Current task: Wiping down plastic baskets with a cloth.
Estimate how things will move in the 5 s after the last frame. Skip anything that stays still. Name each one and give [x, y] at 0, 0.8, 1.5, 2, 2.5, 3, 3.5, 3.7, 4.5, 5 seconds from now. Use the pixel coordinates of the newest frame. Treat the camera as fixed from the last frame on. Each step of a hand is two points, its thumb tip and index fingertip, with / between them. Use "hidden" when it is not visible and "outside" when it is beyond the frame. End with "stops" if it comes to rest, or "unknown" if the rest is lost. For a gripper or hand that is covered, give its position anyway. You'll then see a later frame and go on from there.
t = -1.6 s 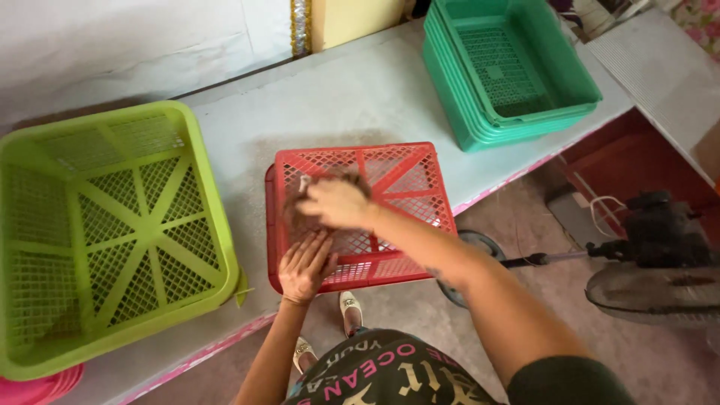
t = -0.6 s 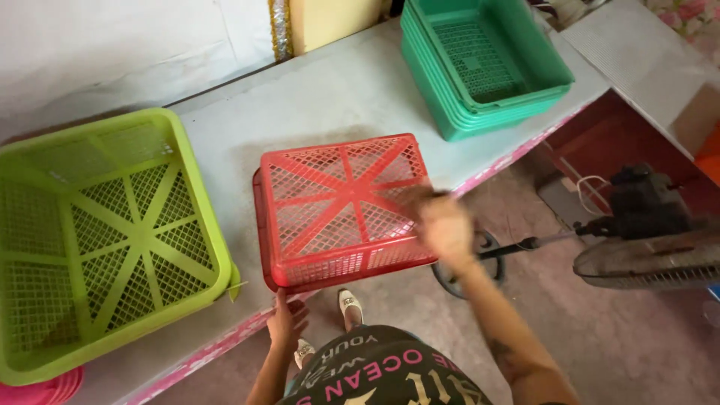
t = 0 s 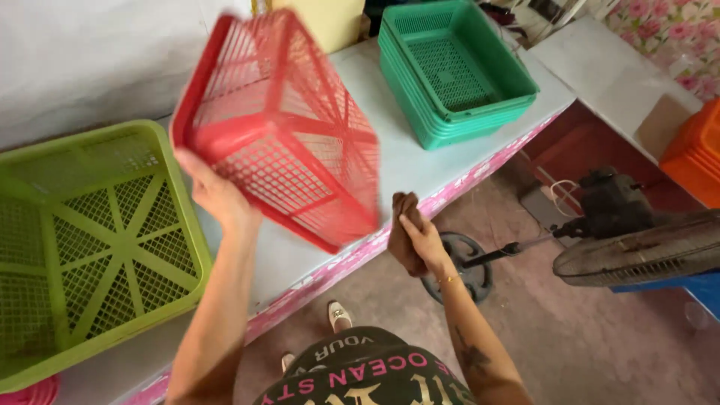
red plastic basket: [281, 129] [336, 143] [291, 80] [208, 108] [331, 143] [321, 200] [318, 197] [344, 175] [497, 58] [489, 42]
brown cloth: [405, 234] [344, 19] [281, 83] [283, 216] [411, 218] [418, 275] [401, 275] [425, 258] [550, 139] [543, 116]
left hand: [185, 147]/[205, 148] [315, 148]/[309, 176] [248, 84]/[281, 79] [124, 115]/[135, 96] [301, 233]/[292, 242] [303, 306]/[306, 285] [286, 286]/[259, 268] [307, 260]/[284, 235] [475, 84]/[439, 74] [455, 56]/[427, 43]
right hand: [399, 212]/[406, 205] [343, 11]/[359, 5] [275, 114]/[292, 75] [274, 231]/[276, 215] [410, 195]/[414, 196] [433, 224]/[426, 231] [407, 236]/[410, 227] [436, 218]/[438, 210] [580, 100]/[578, 107] [575, 73]/[560, 89]

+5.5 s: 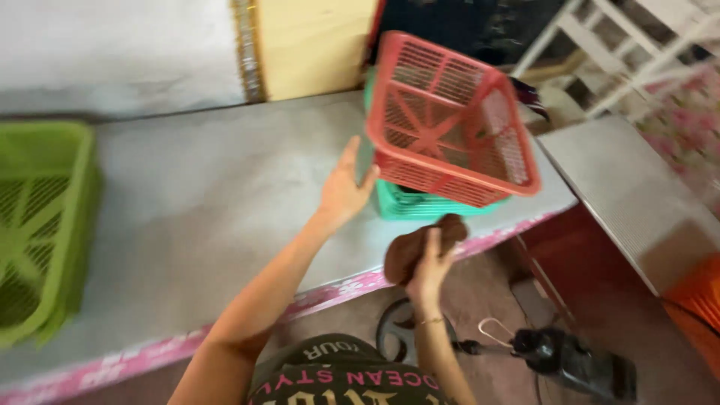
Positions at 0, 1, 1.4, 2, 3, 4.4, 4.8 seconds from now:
brown cloth: [419, 247] [14, 313] [34, 302] outside [256, 291] [209, 195] [216, 240]
lime green plastic basket: [36, 231] outside outside outside [198, 220] [231, 238] [238, 237]
left hand: [374, 168]/[355, 140] outside outside outside [177, 289]/[174, 282] [152, 234]/[141, 218] [167, 233]/[157, 213]
right hand: [436, 217]/[458, 229] outside [31, 330]/[3, 307] [1, 312]/outside [247, 305]/[236, 291] [192, 202]/[193, 196] [196, 253]/[193, 247]

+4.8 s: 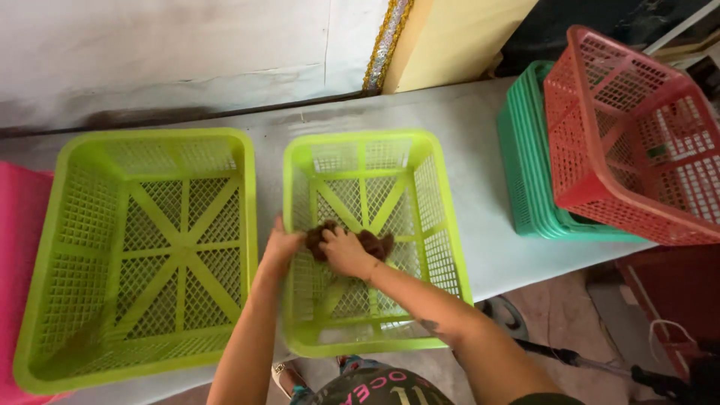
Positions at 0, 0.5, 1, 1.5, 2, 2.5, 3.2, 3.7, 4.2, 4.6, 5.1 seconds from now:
brown cloth: [347, 242] [350, 140] [339, 286] [380, 257] [365, 295] [427, 174] [478, 183] [443, 274] [500, 299] [479, 316] [445, 237]
lime green plastic basket: [371, 242] [400, 192] [368, 202] [377, 205] [385, 208] [388, 222] [355, 254] [358, 225] [388, 261] [369, 254] [376, 253]
left hand: [306, 233]/[292, 211] [307, 241]/[308, 214] [299, 261]/[289, 240] [310, 282]/[309, 275] [313, 284]/[311, 280] [319, 291]/[317, 287] [397, 176]/[402, 144] [498, 211]/[459, 155] [322, 313]/[288, 267] [297, 312]/[293, 298] [332, 244]/[313, 218]
right hand: [329, 254]/[324, 247] [322, 151]/[340, 117] [317, 298]/[322, 275] [381, 275]/[378, 259] [356, 296]/[365, 289] [456, 168]/[447, 142] [490, 196]/[539, 148] [469, 268]/[486, 258] [500, 325]/[508, 298] [485, 298]/[492, 297] [418, 252]/[445, 219]

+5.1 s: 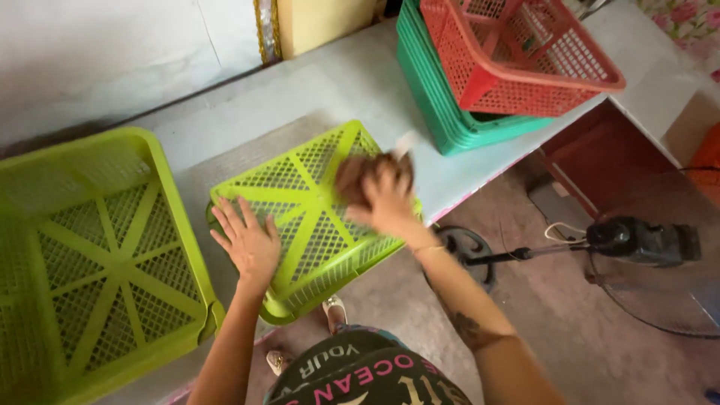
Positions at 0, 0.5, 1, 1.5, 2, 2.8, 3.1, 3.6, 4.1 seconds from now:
brown cloth: [371, 178] [267, 207] [296, 166] [375, 139] [370, 167] [427, 180] [275, 262] [268, 169] [380, 133]
lime green plastic basket: [315, 214] [322, 214] [319, 215] [319, 216] [318, 212] [309, 224] [314, 216] [316, 229] [321, 219]
left hand: [269, 217]/[242, 198] [250, 222]/[234, 206] [249, 231]/[219, 210] [252, 225]/[224, 207] [248, 219]/[221, 206] [238, 234]/[216, 229] [236, 231]/[213, 225] [232, 241]/[217, 233] [220, 234]/[221, 239]
right hand: [351, 198]/[367, 161] [270, 225]/[265, 223] [290, 183]/[290, 183] [363, 159]/[365, 145] [359, 184]/[356, 174] [407, 196]/[415, 190] [287, 287]/[268, 275] [272, 180]/[278, 189] [373, 124]/[375, 132]

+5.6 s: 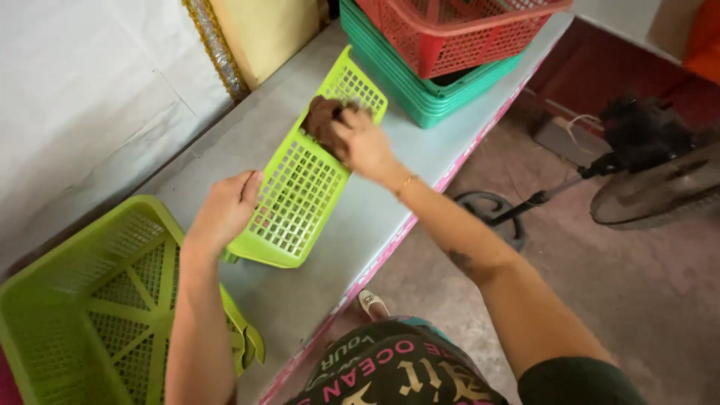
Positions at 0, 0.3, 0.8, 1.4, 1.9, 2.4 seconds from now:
brown cloth: [330, 124] [331, 95] [292, 134] [350, 105] [304, 156] [251, 166]
lime green plastic basket: [306, 169] [304, 159] [293, 150] [291, 154] stops
left hand: [259, 177]/[260, 184] [254, 167]/[249, 191] [241, 161]/[240, 184] [242, 153]/[235, 176] [243, 159]/[245, 180] [230, 167]/[231, 182]
right hand: [330, 140]/[330, 122] [322, 104]/[339, 91] [290, 169]/[288, 154] [337, 131]/[344, 116] [292, 167]/[309, 160] [269, 187]/[255, 172]

